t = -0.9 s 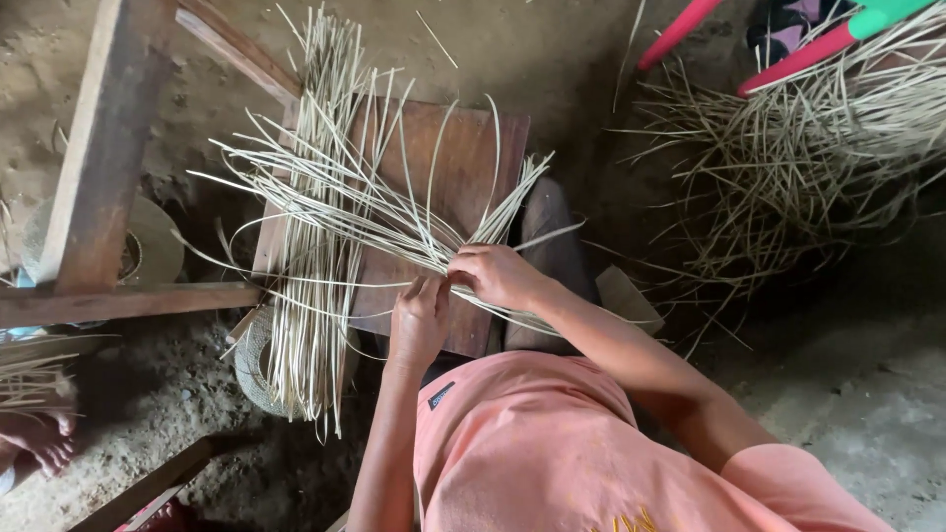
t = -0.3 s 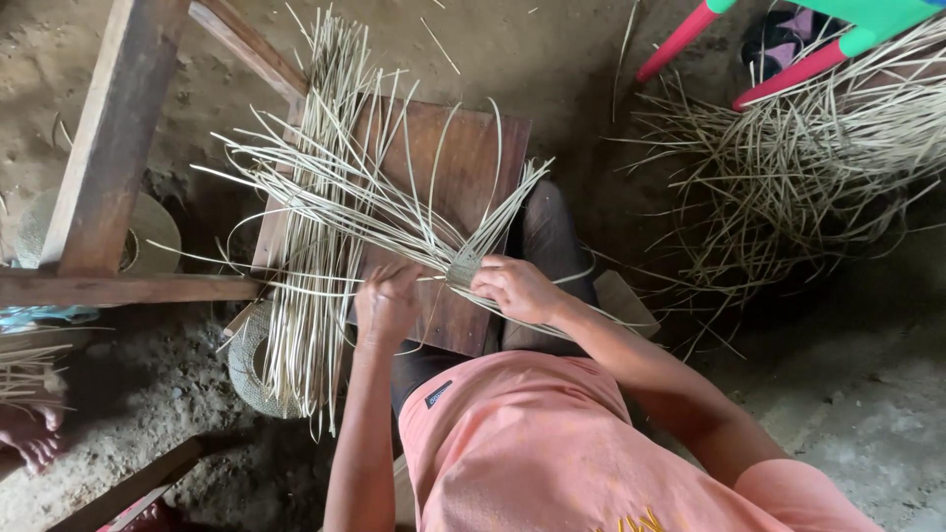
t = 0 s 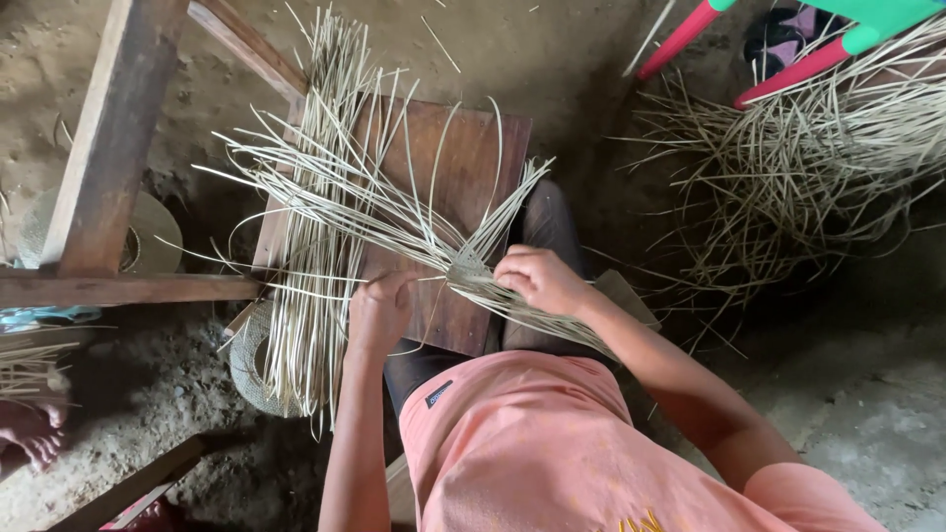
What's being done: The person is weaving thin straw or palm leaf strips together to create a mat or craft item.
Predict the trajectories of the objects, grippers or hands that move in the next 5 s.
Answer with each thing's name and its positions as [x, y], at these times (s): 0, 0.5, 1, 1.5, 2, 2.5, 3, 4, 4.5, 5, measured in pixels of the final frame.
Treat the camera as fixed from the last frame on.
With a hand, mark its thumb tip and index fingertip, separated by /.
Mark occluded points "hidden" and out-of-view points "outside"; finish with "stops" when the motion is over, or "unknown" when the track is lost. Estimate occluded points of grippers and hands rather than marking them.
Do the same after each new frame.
single long straw strip: hidden [479, 298] [486, 298] [489, 288] [468, 293] [453, 295] [439, 293] [498, 296] [407, 326] [357, 360]
left hand: [404, 288]/[420, 282] [475, 289]/[479, 283] [480, 290]/[480, 287] [478, 267]/[485, 260] [449, 263]/[450, 256] [416, 267]/[416, 257] [364, 263]/[361, 251] [480, 305]/[488, 306] [257, 364]/[275, 335] [154, 453]/[140, 402]
right hand: [497, 277]/[499, 283] [484, 294]/[484, 299] [494, 303]/[491, 303] [495, 298]/[491, 300] [480, 301]/[482, 304] [477, 316]/[474, 315] [504, 325]/[496, 324] [515, 305]/[501, 304] [547, 310]/[540, 320] [552, 252]/[543, 254]

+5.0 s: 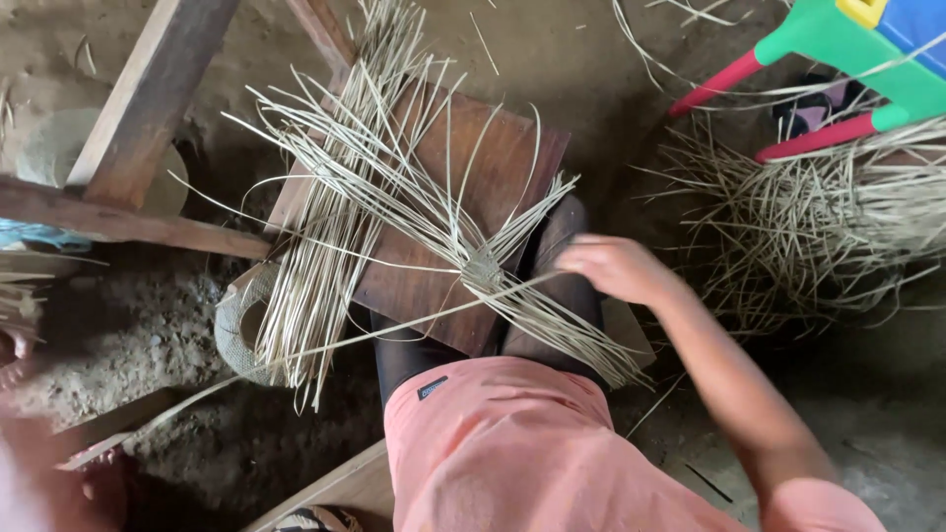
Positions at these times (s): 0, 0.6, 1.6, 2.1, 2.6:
single long straw strip: [355, 338] [456, 276] [456, 279] [455, 278] [442, 291]
left hand: [128, 397]/[123, 342] [462, 280]/[458, 282] [445, 289]/[447, 298] [449, 281]/[449, 281] [447, 291]/[448, 298]
right hand: [568, 265]/[558, 266] [467, 267]/[473, 265] [618, 116]/[618, 96] [476, 282]/[467, 268] [443, 273]/[438, 273]

